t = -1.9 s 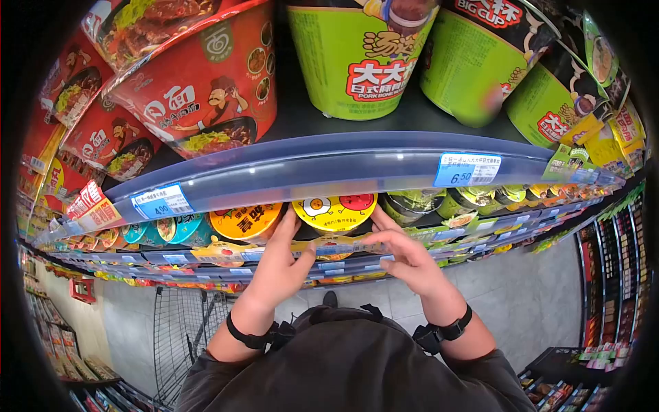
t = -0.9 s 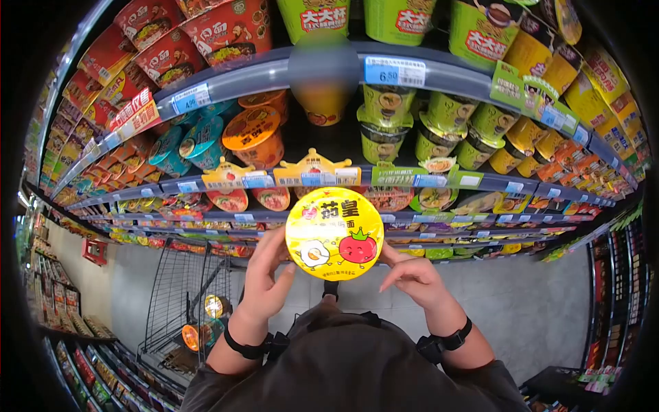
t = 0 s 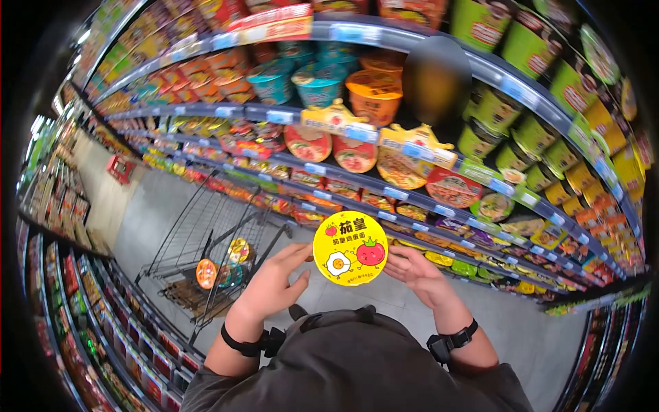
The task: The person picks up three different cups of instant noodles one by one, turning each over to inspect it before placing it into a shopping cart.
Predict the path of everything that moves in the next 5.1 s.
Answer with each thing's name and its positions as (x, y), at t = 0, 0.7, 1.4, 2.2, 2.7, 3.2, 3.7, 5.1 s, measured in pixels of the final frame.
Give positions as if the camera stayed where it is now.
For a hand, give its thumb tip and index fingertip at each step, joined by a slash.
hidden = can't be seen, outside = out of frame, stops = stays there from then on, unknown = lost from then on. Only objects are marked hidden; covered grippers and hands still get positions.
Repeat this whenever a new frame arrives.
yellow tomato-egg noodle cup: (350, 248) (170, 270) (174, 242) (228, 244) stops
left hand: (306, 275)/(318, 246) (162, 296)/(159, 276) (168, 266)/(168, 253) (224, 248)/(225, 254) (225, 249)/(226, 254) (193, 246)/(194, 242) (174, 289)/(175, 282) (349, 224)/(356, 208)
right hand: (408, 286)/(390, 249) (199, 274)/(194, 253) (188, 234)/(188, 229) (224, 236)/(226, 240) (223, 234)/(226, 238) (220, 225)/(221, 226) (251, 245)/(249, 245) (456, 271)/(456, 264)

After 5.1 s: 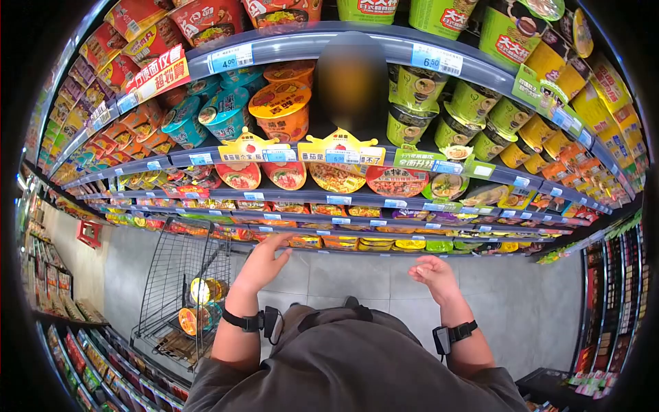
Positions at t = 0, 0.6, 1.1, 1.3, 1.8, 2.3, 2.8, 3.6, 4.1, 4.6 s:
orange tomato-beef noodle cup: (281, 109) (281, 109) (280, 116) (281, 119) (288, 127) (326, 220) (280, 272) (153, 343) (153, 327) (173, 292)
left hand: (288, 252)/(291, 234) (238, 174)/(244, 162) (244, 129)/(249, 111) (246, 135)/(252, 111) (243, 153)/(243, 118) (278, 251)/(281, 211) (239, 300)/(242, 268) (149, 361)/(148, 351) (146, 345)/(146, 335) (164, 300)/(169, 297)
right hand: (418, 268)/(416, 260) (367, 196)/(358, 188) (318, 118)/(318, 96) (313, 117)/(315, 100) (344, 172)/(329, 130) (390, 265)/(369, 220) (339, 303)/(321, 259) (156, 344)/(156, 329) (157, 317)/(160, 310) (172, 280)/(179, 283)

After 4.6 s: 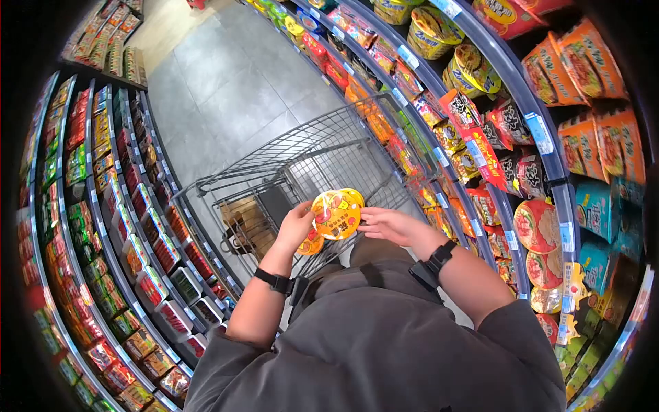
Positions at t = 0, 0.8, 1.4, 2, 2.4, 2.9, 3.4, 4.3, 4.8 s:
left hand: (314, 214)/(315, 204) (328, 210)/(322, 204) (263, 258)/(261, 240) (283, 309)/(286, 295) (327, 311)/(331, 296) (473, 328)/(480, 315) (504, 328)/(518, 316) (589, 268)/(606, 248) (593, 275)/(612, 251)
right hand: (366, 219)/(357, 212) (365, 211)/(358, 207) (376, 232)/(372, 220) (393, 322)/(391, 317) (440, 335)/(439, 329) (498, 364)/(500, 359) (517, 370)/(521, 359) (588, 326)/(599, 306) (587, 324)/(600, 306)

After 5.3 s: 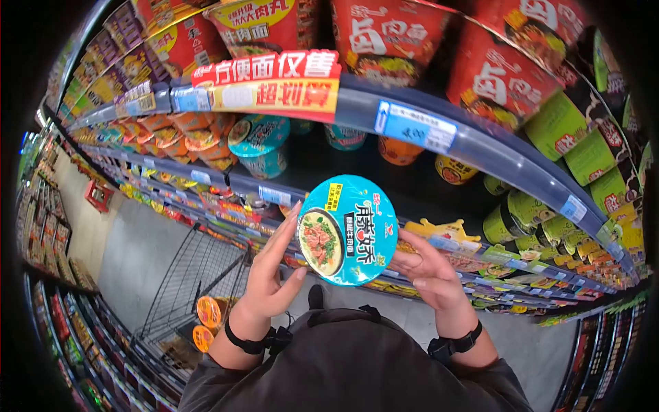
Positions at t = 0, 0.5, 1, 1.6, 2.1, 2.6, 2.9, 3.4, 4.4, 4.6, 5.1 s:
teal noodle cup: (347, 230) (349, 325) (272, 361) (165, 385) (160, 384) (146, 341) (161, 313) (201, 311) stops
left hand: (301, 272)/(297, 220) (322, 369)/(316, 332) (260, 397)/(236, 367) (173, 410)/(150, 388) (170, 406)/(151, 387) (152, 360)/(141, 346) (162, 328)/(157, 318) (196, 317)/(202, 318) (177, 318)/(180, 314) (160, 334)/(160, 327) (165, 382)/(162, 372)
right hand: (417, 284)/(398, 233) (418, 358)/(388, 322) (347, 384)/(311, 352) (190, 398)/(178, 377) (171, 388)/(169, 372) (150, 332)/(152, 326) (163, 299)/(166, 301) (199, 300)/(205, 302) (201, 280)/(203, 281) (202, 277)/(203, 278) (248, 307)/(246, 304)

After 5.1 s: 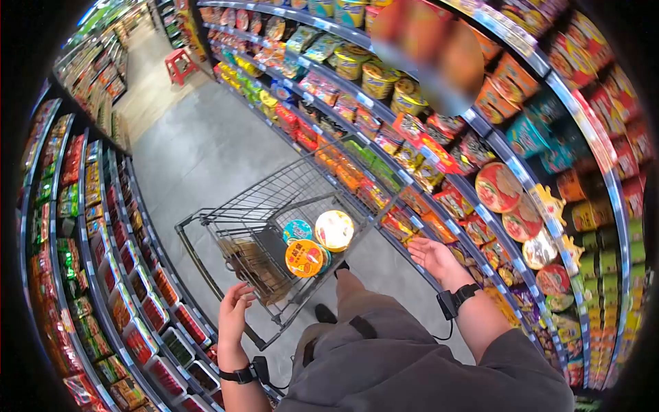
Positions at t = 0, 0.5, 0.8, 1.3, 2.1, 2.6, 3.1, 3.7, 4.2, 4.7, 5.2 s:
teal noodle cup: (526, 136) (526, 136) (526, 136) (526, 136) (526, 136) (528, 139) (541, 143) (520, 208) (495, 246) (372, 289) (254, 304)
left hand: (245, 297)/(246, 282) (319, 279)/(322, 263) (409, 253)/(412, 238) (479, 238)/(481, 224) (508, 144)/(516, 130) (516, 139)/(520, 116) (522, 143)/(530, 119) (510, 234)/(514, 197) (478, 280)/(480, 243) (348, 337)/(337, 293) (235, 337)/(220, 308)
right hand: (423, 243)/(414, 239) (494, 254)/(485, 247) (545, 265)/(542, 257) (570, 268)/(566, 260) (555, 187)/(554, 184) (550, 166)/(551, 152) (561, 182)/(558, 159) (547, 250)/(534, 218) (531, 280)/(511, 249) (443, 319)/(408, 281) (320, 334)/(290, 301)

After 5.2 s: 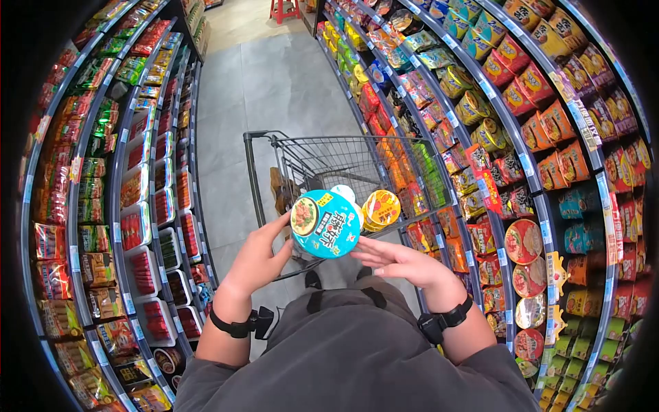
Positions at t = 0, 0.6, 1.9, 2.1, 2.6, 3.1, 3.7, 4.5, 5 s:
teal noodle cup: (325, 224) (329, 174) (341, 190) stops
orange tomato-beef noodle cup: (346, 217) (346, 217) (346, 217) (346, 217) (346, 217) (343, 211) (394, 231) (522, 336) (545, 342)
left hand: (292, 245)/(291, 213) (304, 183)/(300, 169) (332, 191)/(324, 191) (329, 196)/(323, 195) (333, 211)/(329, 209) (322, 203)/(322, 188) (384, 271)/(376, 193) (514, 353)/(533, 308) (533, 356)/(557, 329)
right hand: (376, 273)/(357, 237) (367, 187)/(355, 175) (364, 178)/(359, 182) (367, 185)/(360, 188) (359, 224)/(355, 228) (365, 212)/(359, 220) (437, 252)/(418, 250) (519, 365)/(518, 346) (534, 373)/(538, 353)

